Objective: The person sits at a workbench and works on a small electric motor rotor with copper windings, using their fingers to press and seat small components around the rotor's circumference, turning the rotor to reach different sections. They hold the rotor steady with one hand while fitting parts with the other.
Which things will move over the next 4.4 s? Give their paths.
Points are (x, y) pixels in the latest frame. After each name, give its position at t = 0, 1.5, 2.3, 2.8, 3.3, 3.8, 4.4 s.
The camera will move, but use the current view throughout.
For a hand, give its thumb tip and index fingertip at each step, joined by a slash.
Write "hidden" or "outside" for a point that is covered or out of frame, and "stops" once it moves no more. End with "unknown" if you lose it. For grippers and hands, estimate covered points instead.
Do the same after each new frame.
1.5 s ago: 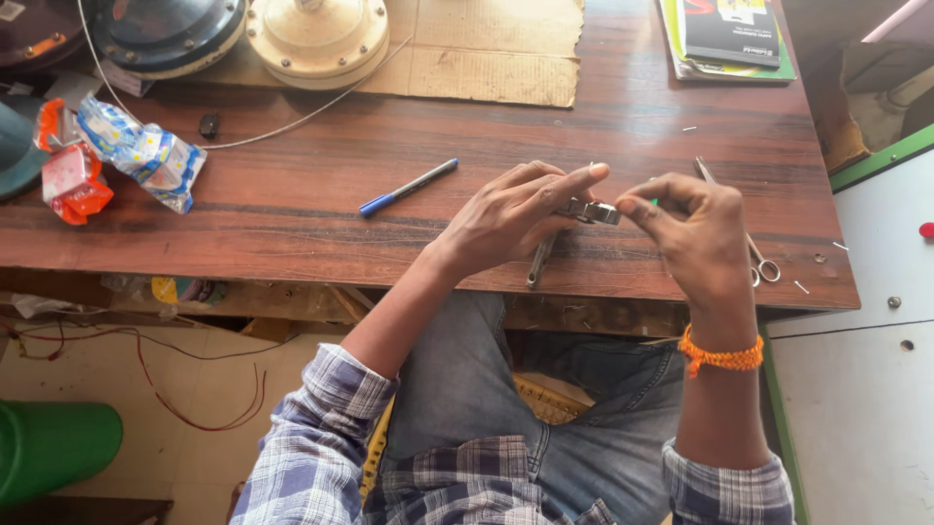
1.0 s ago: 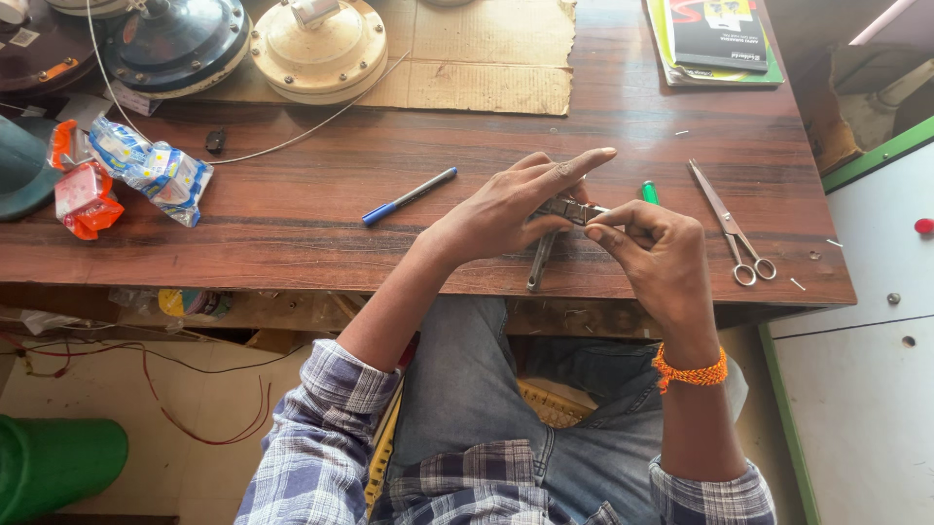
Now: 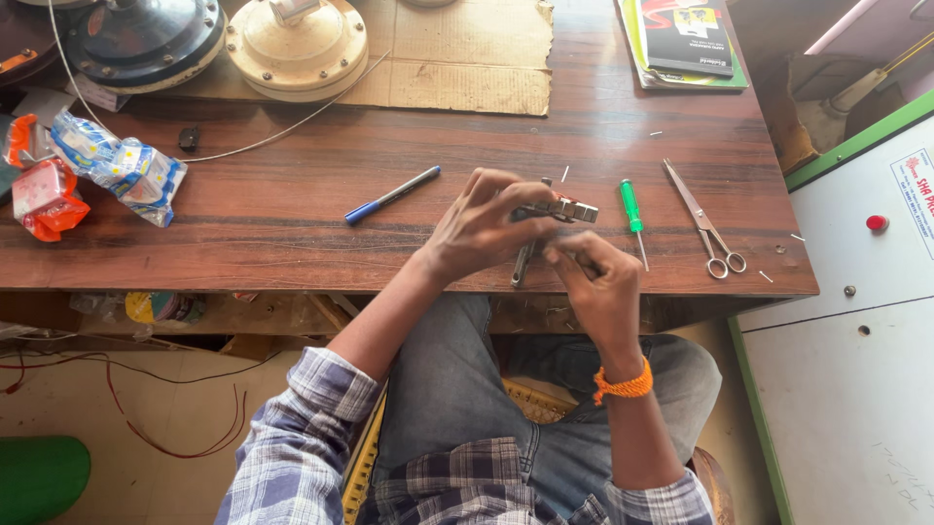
left hand: (536, 236)/(551, 227) (543, 229)/(567, 153) (541, 227)/(574, 170) (538, 223)/(565, 200) (541, 232)/(530, 229) (533, 215)/(530, 226) (522, 217)/(520, 224)
right hand: (553, 252)/(553, 253) (594, 202)/(598, 200) (572, 230)/(576, 221) (545, 242)/(543, 235) (561, 269)/(564, 262) (554, 167)/(556, 165) (570, 166)/(576, 161)

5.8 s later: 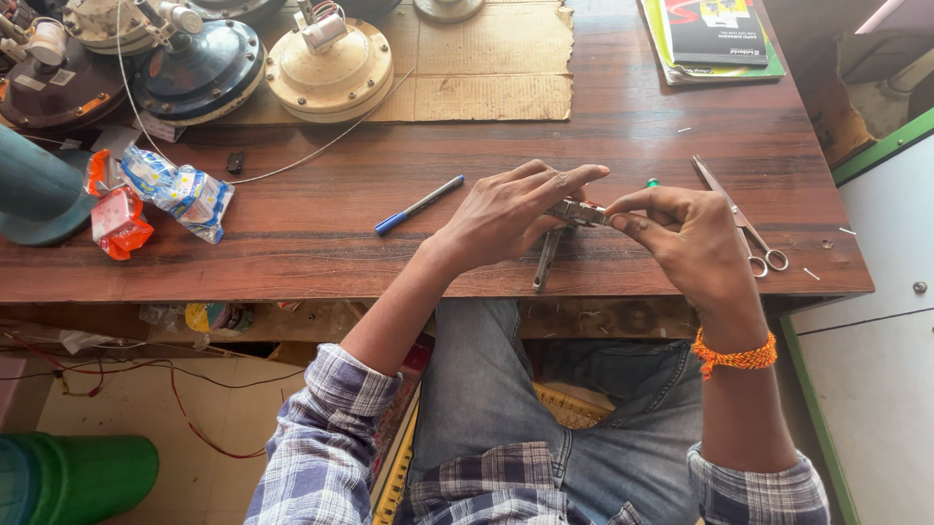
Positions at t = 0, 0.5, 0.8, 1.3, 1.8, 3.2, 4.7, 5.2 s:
left hand: (562, 226)/(602, 159) (560, 227)/(601, 181) (558, 237)/(578, 228) (557, 226)/(549, 231) (557, 219)/(553, 229) (570, 228)/(610, 155) (560, 230)/(550, 232) (574, 238)/(553, 217)
right hand: (614, 219)/(610, 209) (583, 237)/(578, 221) (568, 256)/(563, 241) (586, 205)/(591, 200) (580, 178)/(581, 173) (601, 227)/(605, 224) (580, 221)/(585, 212) (584, 187)/(581, 182)

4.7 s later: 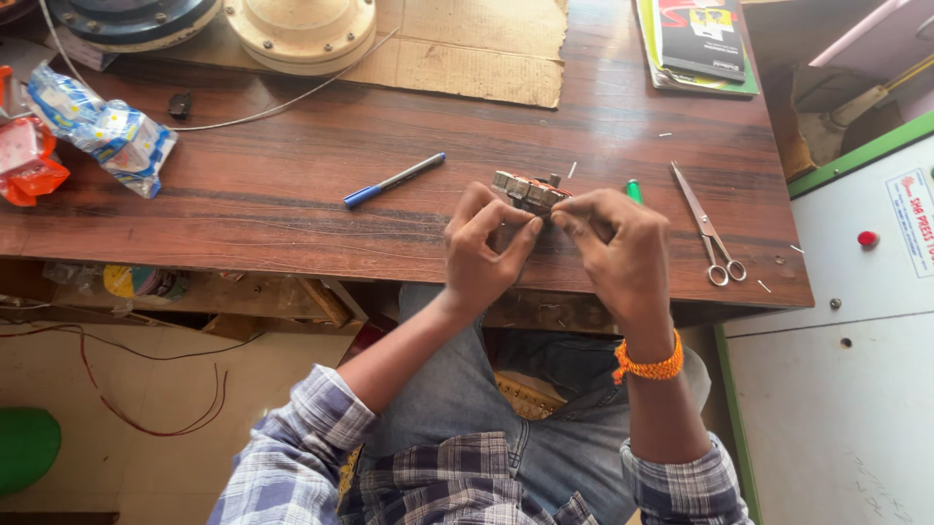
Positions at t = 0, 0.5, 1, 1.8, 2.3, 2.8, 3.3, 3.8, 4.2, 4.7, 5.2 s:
motor rotor with copper windings: (540, 195) (543, 197) (538, 196) (551, 206) (553, 209) (555, 206) (554, 203) (544, 197) (546, 197) (552, 204) (544, 209)
left hand: (537, 220)/(526, 221) (550, 229)/(532, 206) (535, 213)/(530, 217) (550, 222)/(580, 160) (554, 223)/(572, 193) (550, 220)/(572, 186) (538, 239)/(550, 230) (537, 215)/(531, 224) (538, 210)/(534, 219) (551, 226)/(586, 145) (540, 227)/(575, 193)
right hand: (558, 213)/(565, 204) (567, 179)/(564, 173) (556, 176)/(556, 173) (598, 214)/(598, 211) (573, 233)/(575, 230) (574, 233)/(573, 228) (545, 274)/(546, 269) (585, 181)/(587, 176) (570, 153)/(574, 148) (600, 176)/(602, 171) (571, 227)/(569, 220)

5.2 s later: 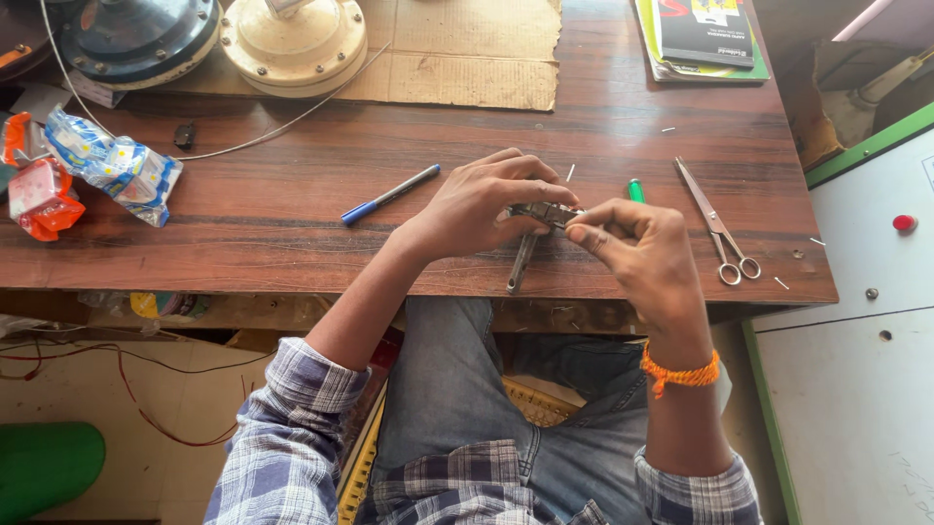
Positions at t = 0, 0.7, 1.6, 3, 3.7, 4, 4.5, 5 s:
left hand: (542, 231)/(575, 196) (539, 255)/(562, 241) (537, 222)/(535, 228) (547, 226)/(571, 184) (550, 225)/(570, 196) (550, 232)/(578, 200) (538, 249)/(574, 227) (534, 267)/(539, 261)
right hand: (572, 230)/(570, 223) (566, 290)/(564, 286) (571, 174)/(575, 170) (571, 236)/(576, 238) (599, 209)/(599, 208) (589, 241)/(587, 235) (546, 273)/(551, 277) (580, 330)/(585, 322)

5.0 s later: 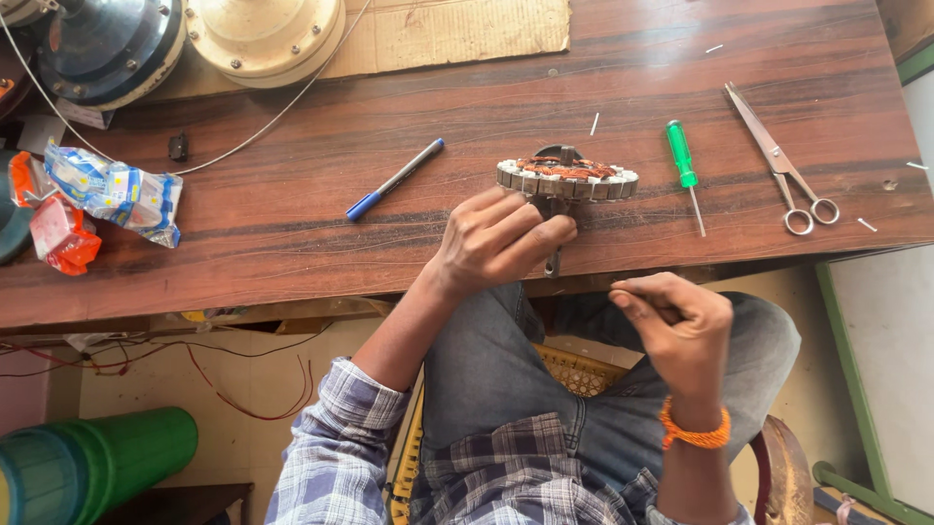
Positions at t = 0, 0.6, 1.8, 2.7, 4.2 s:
left hand: (560, 231)/(565, 224) (580, 243)/(571, 235) (579, 208)/(568, 169) (574, 196)/(596, 158) (565, 184)/(566, 193)
right hand: (618, 291)/(623, 282) (614, 310)/(613, 289) (642, 119)/(647, 115) (579, 239)/(577, 230) (573, 119)/(576, 111)

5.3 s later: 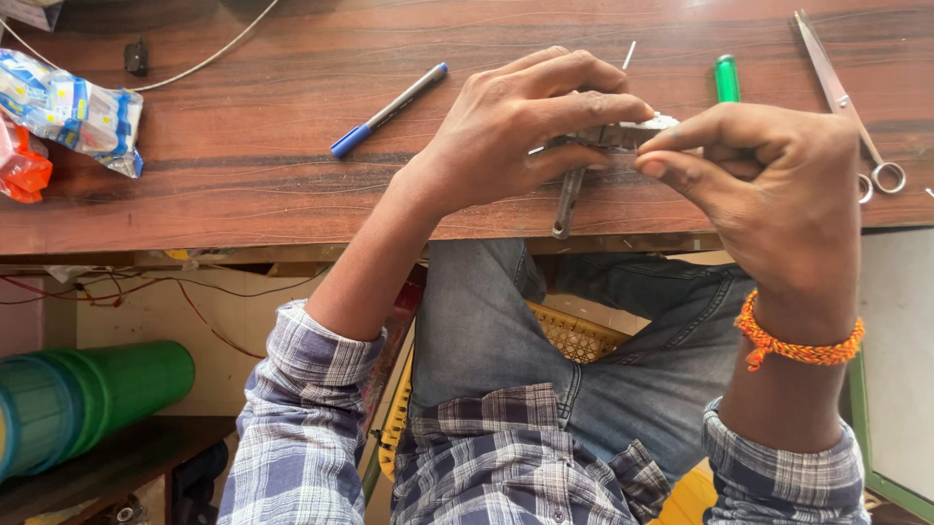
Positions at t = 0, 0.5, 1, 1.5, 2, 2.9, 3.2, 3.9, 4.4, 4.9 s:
motor rotor with copper windings: (598, 134) (611, 134) (601, 123) (604, 119) (592, 126) (618, 132) (619, 117) (591, 97) stops
left hand: (604, 165)/(643, 106) (618, 164)/(652, 105) (623, 172)/(622, 162) (612, 158)/(608, 167) (630, 160)/(604, 141) (618, 154)/(653, 96) (608, 138)/(640, 75) (578, 156)/outside (539, 85)/outside (482, 140)/(455, 30)
right hand: (650, 152)/(658, 133) (632, 187)/(635, 179) (655, 212)/(662, 210) (633, 88)/(644, 85) (658, 75)/(674, 74) (654, 151)/(662, 147) (625, 160)/(633, 161) (656, 176)/(650, 176) (639, 179)/(649, 160) (616, 194)/(619, 168)

